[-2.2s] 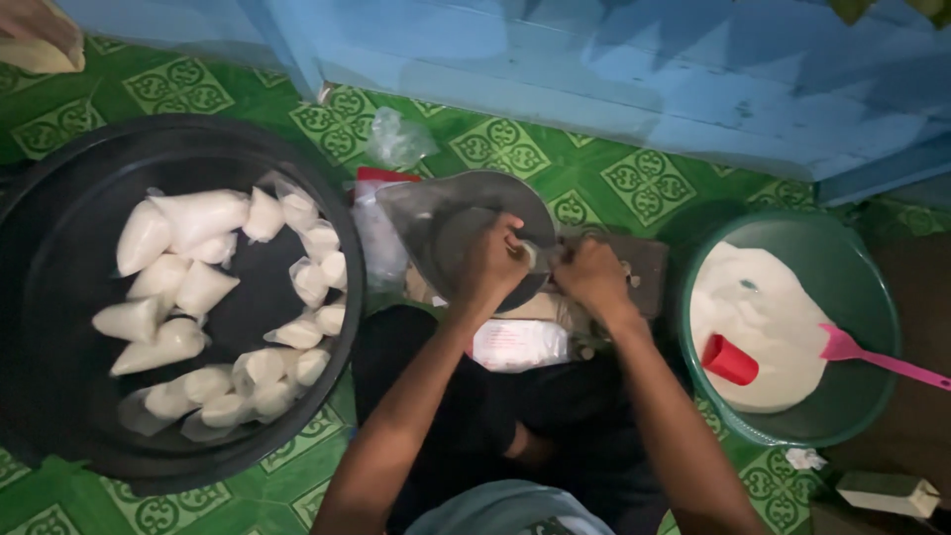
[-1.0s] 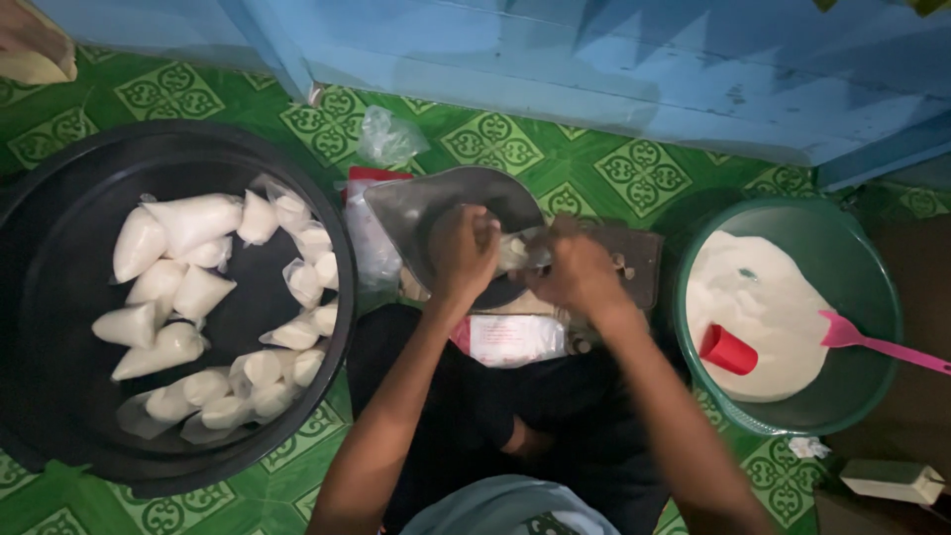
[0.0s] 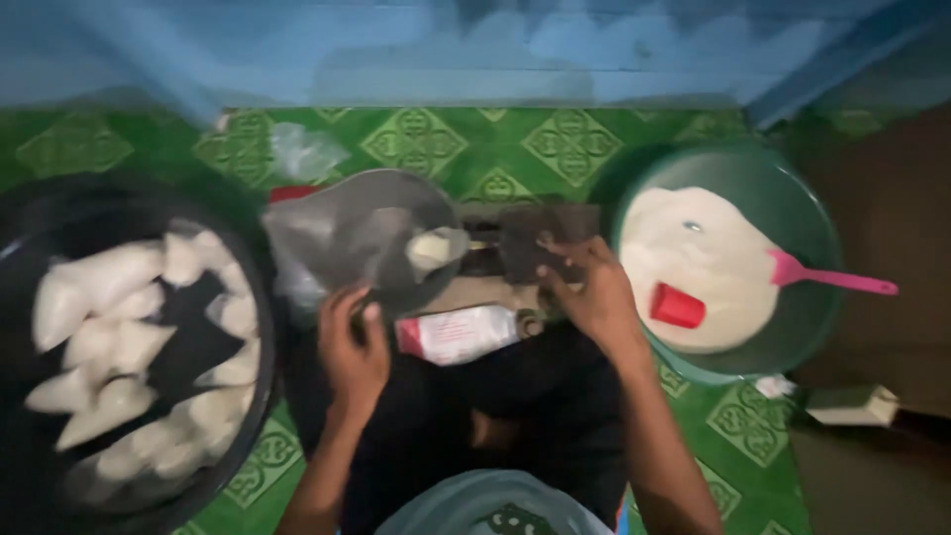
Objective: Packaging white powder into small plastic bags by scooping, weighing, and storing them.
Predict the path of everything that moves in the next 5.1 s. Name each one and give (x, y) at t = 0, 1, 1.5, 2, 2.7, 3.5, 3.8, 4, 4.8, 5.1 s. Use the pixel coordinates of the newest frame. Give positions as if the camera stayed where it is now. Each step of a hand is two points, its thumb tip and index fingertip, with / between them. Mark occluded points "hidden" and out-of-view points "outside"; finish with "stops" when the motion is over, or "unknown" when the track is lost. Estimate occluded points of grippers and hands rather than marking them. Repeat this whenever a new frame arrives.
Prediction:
red plastic cup: (678, 306) (717, 267) (712, 263) (720, 271) (719, 267) (518, 218) (488, 220) (480, 221) (470, 215) (462, 218)
left hand: (369, 305)/(366, 289) (382, 380)/(354, 357) (377, 378)/(353, 356) (380, 374)/(353, 356) (378, 383)/(352, 358) (368, 401)/(344, 371) (373, 389)/(361, 363) (414, 347)/(399, 314) (441, 293)/(421, 238) (440, 296)/(439, 264)
right hand: (539, 272)/(554, 253) (688, 282)/(748, 259) (695, 256)/(700, 259) (734, 280)/(736, 272) (745, 269)/(730, 265) (521, 220)/(549, 191) (475, 227)/(521, 191) (464, 232)/(510, 191) (462, 235)/(504, 179) (457, 242)/(492, 180)

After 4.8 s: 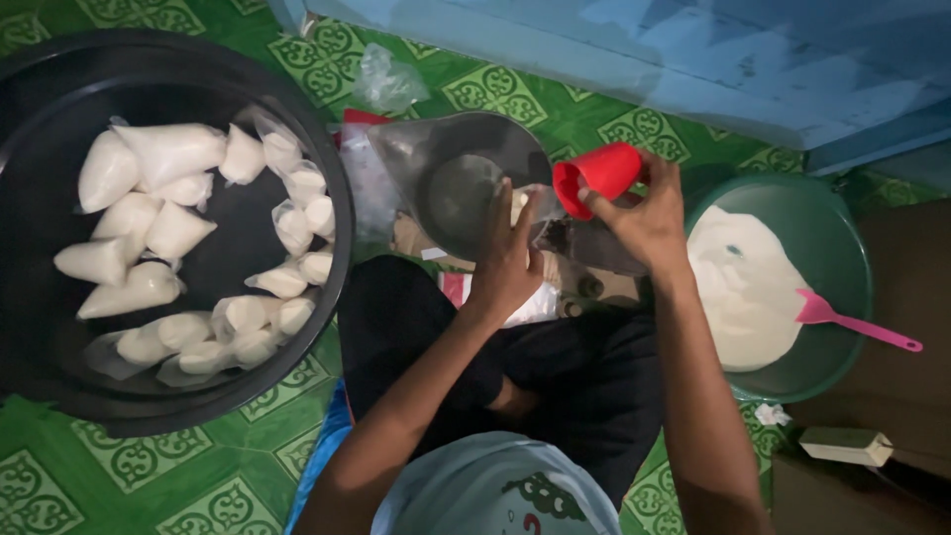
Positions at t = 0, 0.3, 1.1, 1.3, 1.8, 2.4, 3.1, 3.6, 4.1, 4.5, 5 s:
red plastic cup: (596, 178) (587, 180) (577, 171) (575, 172) (580, 178) (581, 180) (707, 240) (787, 313) (811, 311) (827, 304) (763, 225)
left hand: (533, 250)/(537, 190) (531, 253)/(543, 220) (536, 255)/(547, 221) (539, 255)/(548, 222) (539, 258)/(550, 223) (541, 257)/(548, 222) (501, 276)/(505, 257) (429, 308)/(419, 293) (421, 308)/(411, 294) (423, 309)/(414, 292) (414, 319)/(413, 294)
right hand: (583, 196)/(635, 152) (574, 202)/(624, 150) (559, 210)/(610, 139) (558, 207)/(608, 138) (563, 201)/(613, 143) (563, 197)/(614, 148) (723, 237)/(734, 227) (788, 330)/(811, 320) (799, 326)/(839, 319) (815, 322)/(860, 309) (757, 254)/(809, 215)

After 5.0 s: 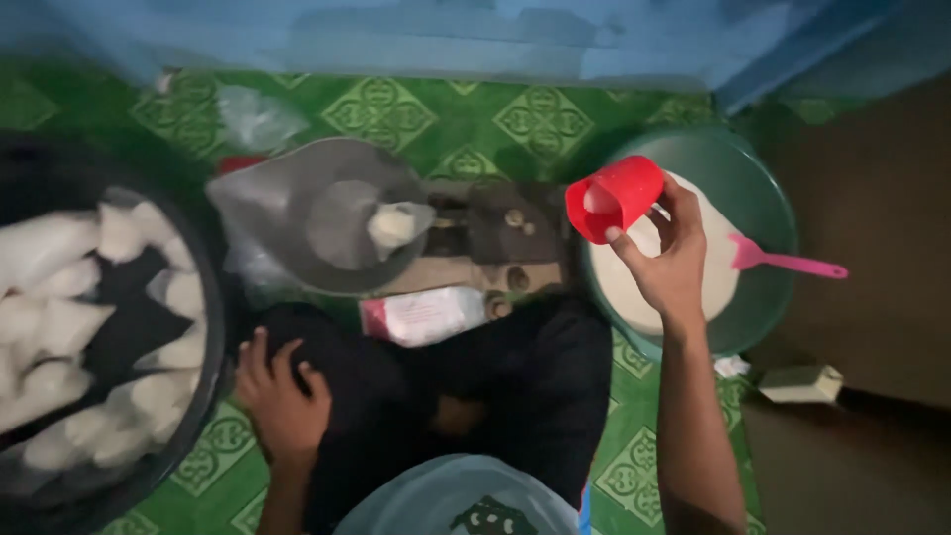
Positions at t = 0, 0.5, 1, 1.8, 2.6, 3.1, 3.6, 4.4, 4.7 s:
red plastic cup: (612, 198) (437, 183) (407, 186) (410, 187) (400, 190) (404, 189) (410, 188) (408, 188) (402, 189)
right hand: (612, 230)/(654, 178) (435, 229)/(468, 147) (410, 235)/(433, 148) (410, 238)/(437, 150) (401, 239)/(422, 152) (406, 236)/(426, 151) (413, 238)/(432, 152) (409, 237)/(431, 151) (401, 238)/(425, 152)

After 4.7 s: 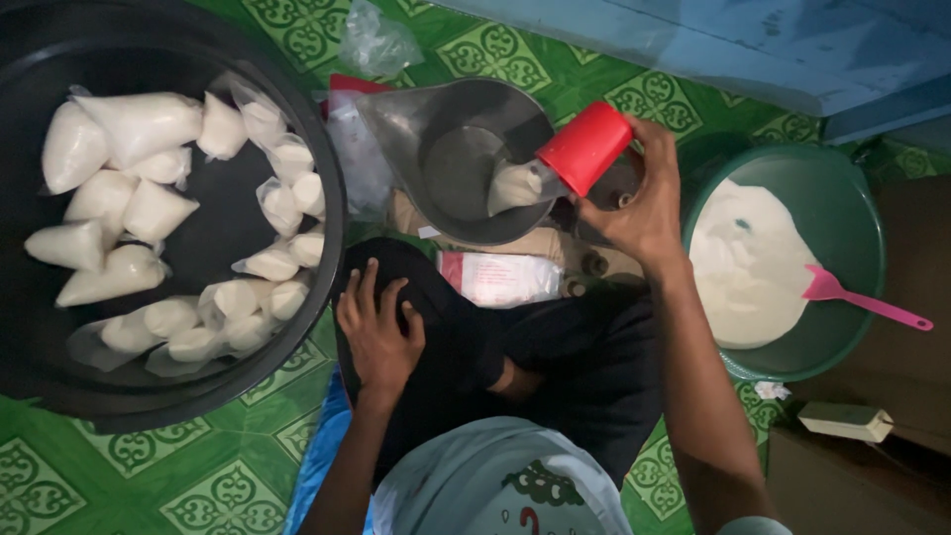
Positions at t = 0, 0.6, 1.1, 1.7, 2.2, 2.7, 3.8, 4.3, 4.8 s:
red plastic cup: (584, 147) (582, 148) (581, 149) (577, 154) (600, 155) (760, 225) (787, 263) (754, 268) (801, 257)
right hand: (564, 198)/(625, 115) (568, 197)/(625, 114) (563, 196)/(624, 113) (561, 200)/(620, 123) (587, 188)/(636, 138) (770, 241)/(789, 226) (762, 258)/(777, 272) (766, 271)/(762, 284) (812, 267)/(815, 268)

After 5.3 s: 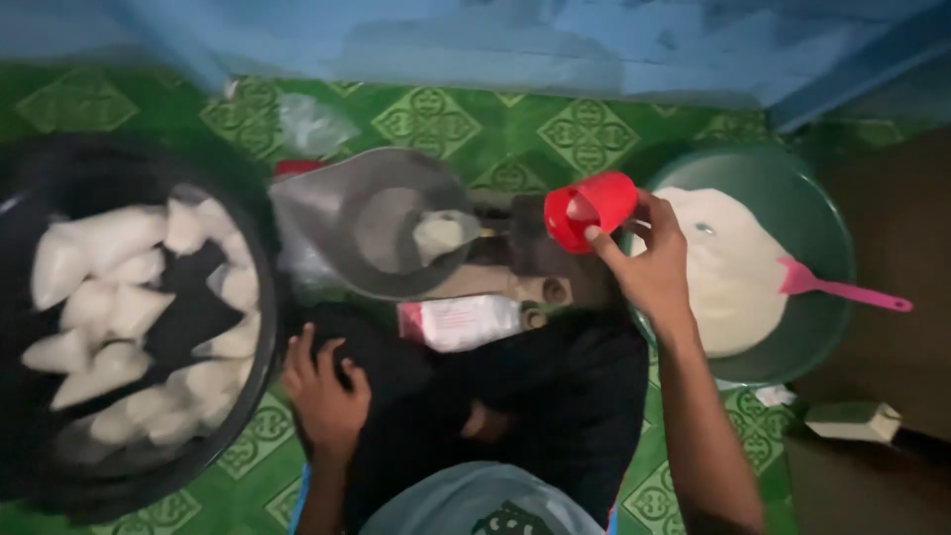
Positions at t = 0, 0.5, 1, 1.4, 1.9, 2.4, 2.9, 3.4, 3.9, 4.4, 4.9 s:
red plastic cup: (588, 210) (494, 194) (474, 197) (471, 197) (468, 200) (462, 206) (548, 204) (706, 275) (675, 295) stops
left hand: (344, 365)/(337, 340) (338, 368)/(335, 345) (337, 366)/(331, 346) (333, 365)/(330, 345) (333, 365)/(330, 344) (331, 366)/(329, 344) (340, 368)/(335, 345) (351, 355)/(342, 338) (356, 343)/(343, 337) (381, 287)/(369, 269) (430, 223)/(416, 209)
right hand: (594, 228)/(626, 193) (470, 237)/(513, 171) (446, 246)/(482, 174) (440, 248)/(475, 174) (439, 248)/(469, 177) (435, 253)/(465, 183) (551, 212)/(568, 194) (717, 275)/(722, 279) (667, 283)/(707, 297) (640, 264)/(666, 251) (465, 221)/(479, 219)

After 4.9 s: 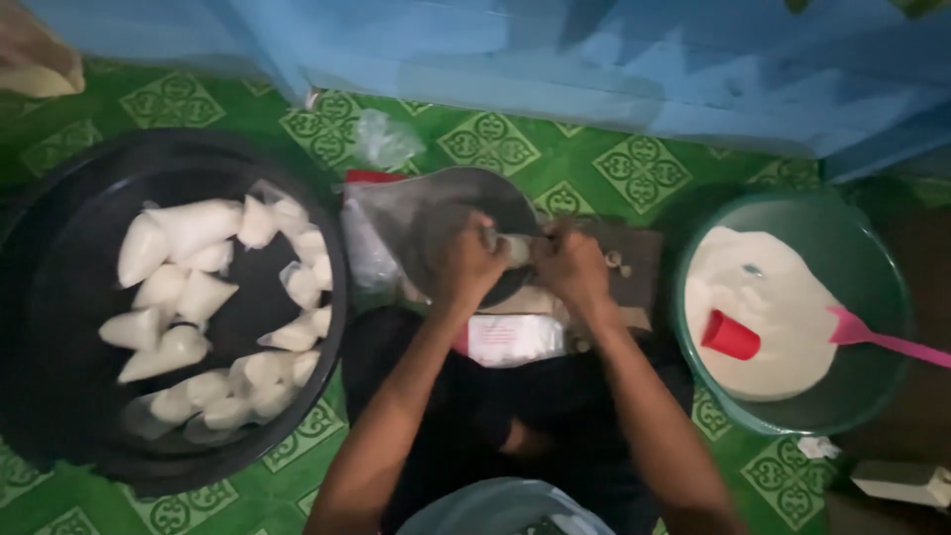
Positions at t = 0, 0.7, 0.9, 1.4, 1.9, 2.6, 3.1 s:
small clear bag of white powder: (513, 250) (483, 246) (511, 246) (516, 248) (511, 247) stops
left hand: (504, 241)/(490, 227) (456, 227)/(455, 219) (494, 236)/(492, 219) (519, 272)/(511, 240) (512, 283)/(514, 266) (594, 388)/(547, 373) (598, 371)/(564, 360)
right hand: (540, 242)/(550, 241) (497, 226)/(514, 233) (537, 234)/(549, 238) (512, 240)/(518, 224) (523, 225)/(530, 210) (718, 314)/(745, 308) (721, 328)/(762, 333)

